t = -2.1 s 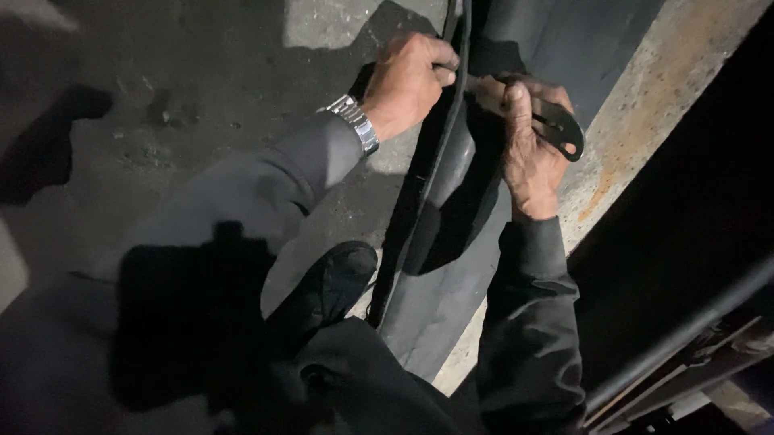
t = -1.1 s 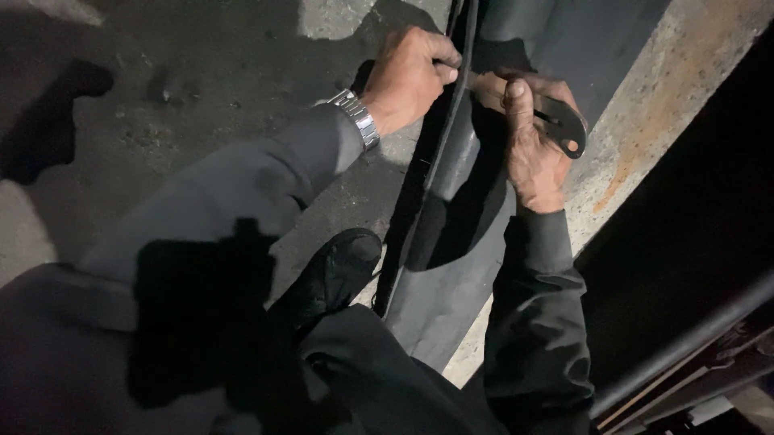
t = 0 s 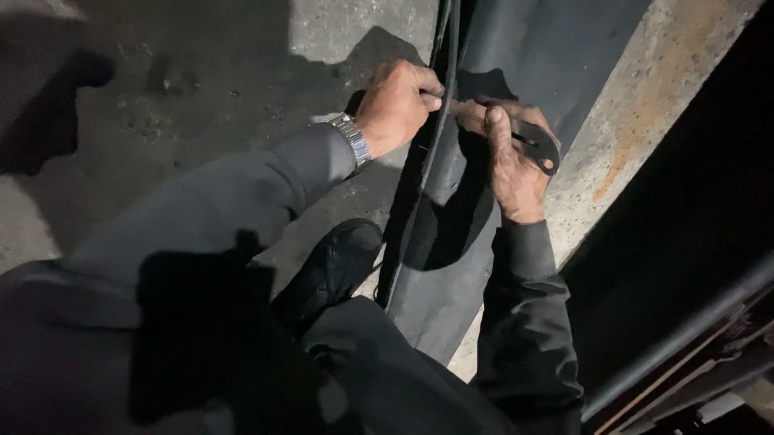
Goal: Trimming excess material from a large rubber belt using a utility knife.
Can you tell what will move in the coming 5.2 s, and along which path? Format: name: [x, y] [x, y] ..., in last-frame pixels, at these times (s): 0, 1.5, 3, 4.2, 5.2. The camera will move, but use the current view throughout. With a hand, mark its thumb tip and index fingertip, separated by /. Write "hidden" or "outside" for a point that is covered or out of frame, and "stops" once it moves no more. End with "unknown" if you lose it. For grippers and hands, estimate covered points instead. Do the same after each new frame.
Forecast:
metal utility knife: [508, 128] [490, 177] [542, 80] [527, 22] [520, 70]
thin black rubber strip: [450, 87] [437, 126] [437, 50] hidden [466, 15]
left hand: [437, 97]/[441, 90] [421, 146]/[427, 139] [425, 113]/[446, 73] outside/[482, 6] [451, 44]/[463, 42]
right hand: [494, 109]/[493, 108] [474, 162]/[472, 159] [546, 72]/[553, 59] [519, 3]/[527, 2] [506, 43]/[514, 49]

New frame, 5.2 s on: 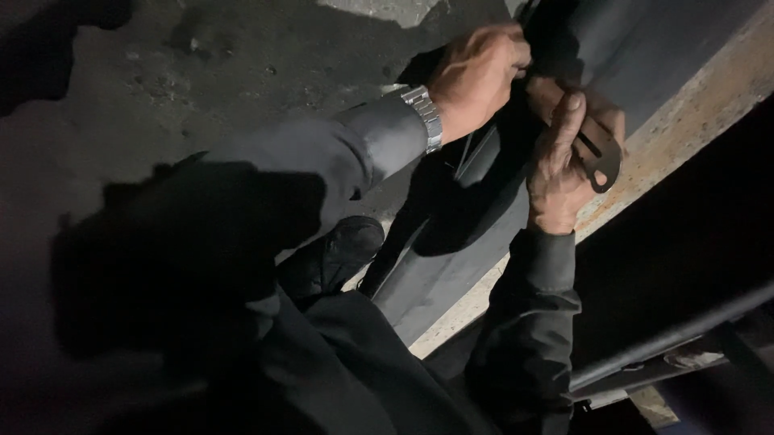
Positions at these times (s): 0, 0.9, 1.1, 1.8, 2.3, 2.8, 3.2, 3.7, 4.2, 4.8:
metal utility knife: [576, 127] [537, 168] [531, 174] [526, 180] [529, 180] [539, 178] [535, 177] [531, 182] [525, 189] [515, 197]
thin black rubber strip: [527, 42] [496, 84] [489, 91] [482, 100] [480, 105] [491, 135] [491, 107] [496, 110] [486, 107] [478, 114]
left hand: [503, 67]/[515, 69] [478, 112]/[484, 118] [473, 120]/[480, 127] [471, 121]/[470, 116] [475, 127]/[471, 128] [472, 147]/[482, 120] [469, 112]/[483, 103] [468, 110]/[480, 103] [464, 116]/[469, 122] [458, 127]/[469, 128]
right hand: [573, 99]/[573, 101] [534, 143]/[531, 136] [527, 152]/[521, 147] [524, 164]/[522, 154] [527, 165]/[525, 152] [534, 160]/[529, 155] [525, 156]/[526, 150] [526, 159]/[521, 152] [517, 166]/[516, 155] [509, 173]/[507, 165]

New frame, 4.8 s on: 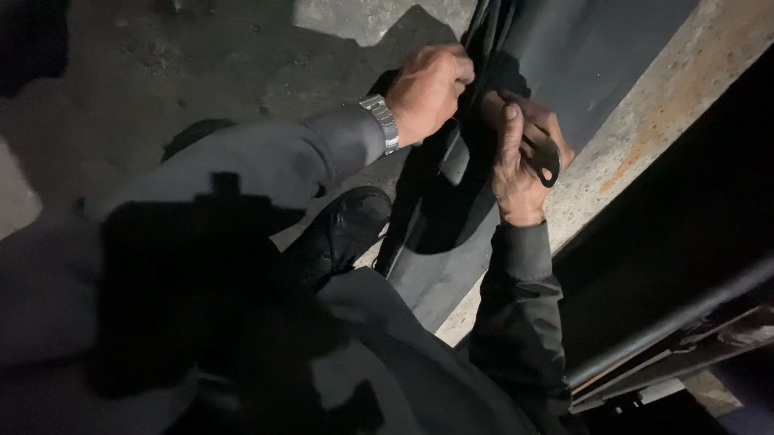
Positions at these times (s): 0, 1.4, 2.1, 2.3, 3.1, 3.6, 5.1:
metal utility knife: [521, 133] [512, 148] [514, 152] [511, 170] [489, 158] [491, 163] [487, 183]
thin black rubber strip: [473, 51] [466, 64] [463, 157] [463, 157] [413, 128] hidden [419, 176]
left hand: [456, 78]/[468, 78] [444, 115]/[450, 105] [374, 104]/[375, 102] [387, 50]/[383, 50] [443, 101]/[449, 83] [452, 97]/[461, 83] [437, 129]/[444, 120]
right hand: [511, 106]/[509, 101] [497, 128]/[503, 112] [510, 137]/[508, 136] [517, 149]/[516, 131] [473, 144]/[481, 142] [481, 155]/[485, 147] [472, 168]/[479, 162]

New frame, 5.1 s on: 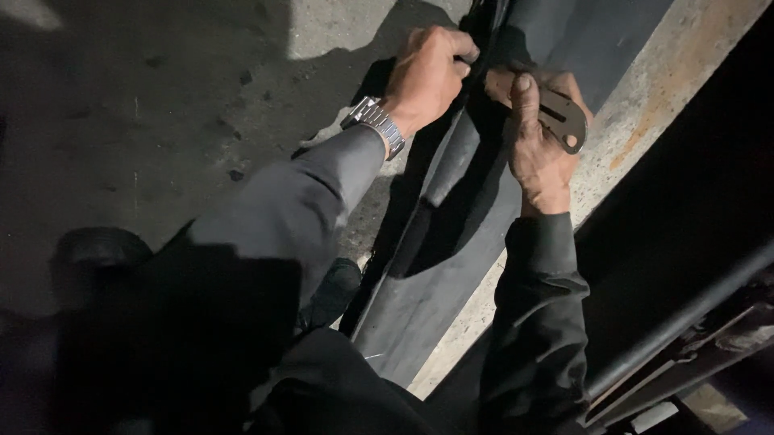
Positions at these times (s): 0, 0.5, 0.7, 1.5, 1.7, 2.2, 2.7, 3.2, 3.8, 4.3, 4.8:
metal utility knife: [536, 104] [530, 119] [528, 120] [667, 185] [606, 207] [592, 167] [565, 123] [533, 107] [528, 116] [522, 123] [516, 138]
thin black rubber strip: [481, 43] [483, 60] [482, 62] [480, 34] [500, 38] [521, 29] [484, 37] [474, 66] [475, 87] [473, 92] [464, 105]
left hand: [462, 65]/[472, 52] [451, 68]/[470, 63] [449, 75]/[468, 65] [477, 66]/[471, 77] [481, 70]/[480, 68] [485, 80]/[489, 61] [469, 66]/[467, 68] [450, 77]/[461, 60] [450, 74]/[461, 69] [447, 85]/[457, 75] [448, 97]/[453, 89]
right hand: [521, 79]/[523, 84] [516, 93]/[517, 101] [515, 98]/[514, 105] [705, 202]/[707, 177] [637, 216]/[627, 197] [622, 168]/[617, 161] [581, 109]/[571, 105] [517, 87]/[515, 91] [512, 93]/[510, 101] [507, 103]/[504, 113] [499, 115]/[502, 134]

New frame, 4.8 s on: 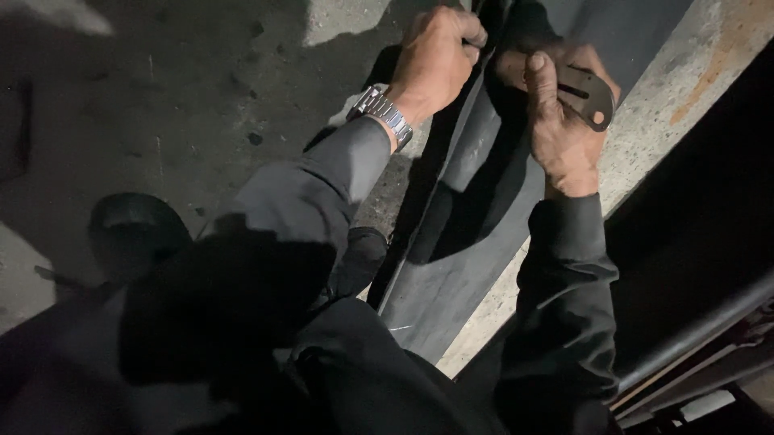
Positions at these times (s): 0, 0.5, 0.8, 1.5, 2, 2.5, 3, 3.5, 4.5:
metal utility knife: [556, 82] [553, 93] [545, 104] [526, 136] [521, 142] [601, 238] [563, 139] [521, 139] [501, 203]
thin black rubber strip: [492, 34] [493, 41] [488, 52] [479, 72] [485, 52] [486, 52] [469, 58] [468, 68] [429, 89]
left hand: [476, 45]/[483, 34] [468, 55]/[480, 44] [465, 65]/[475, 57] [453, 98]/[460, 88] [484, 81]/[474, 64] [470, 92]/[464, 82] [465, 82]/[468, 83] [466, 81]/[458, 77] [430, 86]/[426, 88]
right hand: [536, 55]/[539, 79] [532, 67]/[535, 84] [527, 79]/[530, 90] [511, 118]/[518, 133] [516, 123]/[515, 118] [622, 236]/[608, 219] [571, 133]/[572, 129] [506, 115]/[508, 111] [480, 181]/[483, 171]

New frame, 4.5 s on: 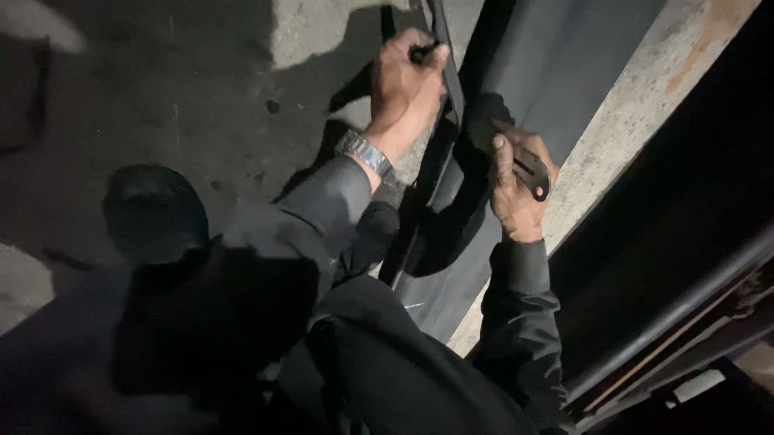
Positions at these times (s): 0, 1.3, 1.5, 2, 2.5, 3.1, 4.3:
metal utility knife: [520, 160] [509, 160] [506, 162] [499, 177] [493, 197] [576, 229] [492, 247]
thin black rubber strip: [445, 51] [456, 87] [455, 91] [444, 93] [426, 101] [421, 98] [418, 116]
left hand: [447, 47]/[442, 50] [461, 114]/[456, 118] [459, 114]/[452, 119] [453, 115]/[449, 120] [437, 121]/[435, 122] [438, 159]/[437, 142] [447, 197]/[435, 158]
right hand: [499, 137]/[500, 131] [501, 139]/[503, 129] [497, 139]/[494, 129] [488, 158]/[490, 148] [483, 180]/[488, 177] [598, 236]/[592, 221] [520, 247]/[497, 238]

